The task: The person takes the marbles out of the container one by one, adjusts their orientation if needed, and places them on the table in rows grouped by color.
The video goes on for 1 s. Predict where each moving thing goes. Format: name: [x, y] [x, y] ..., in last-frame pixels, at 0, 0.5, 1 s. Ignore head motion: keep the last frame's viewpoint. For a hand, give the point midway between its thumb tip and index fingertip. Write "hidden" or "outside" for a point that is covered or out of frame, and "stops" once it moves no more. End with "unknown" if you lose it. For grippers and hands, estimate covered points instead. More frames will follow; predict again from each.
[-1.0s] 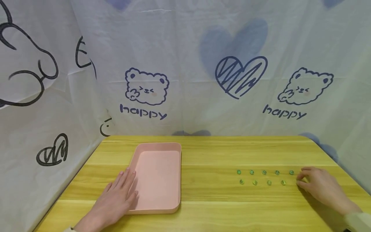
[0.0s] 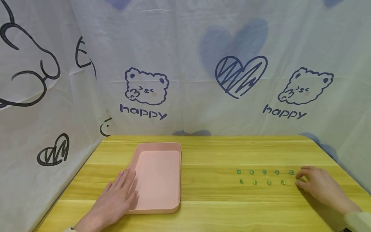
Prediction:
right hand: [288, 178] [288, 178] [277, 171]

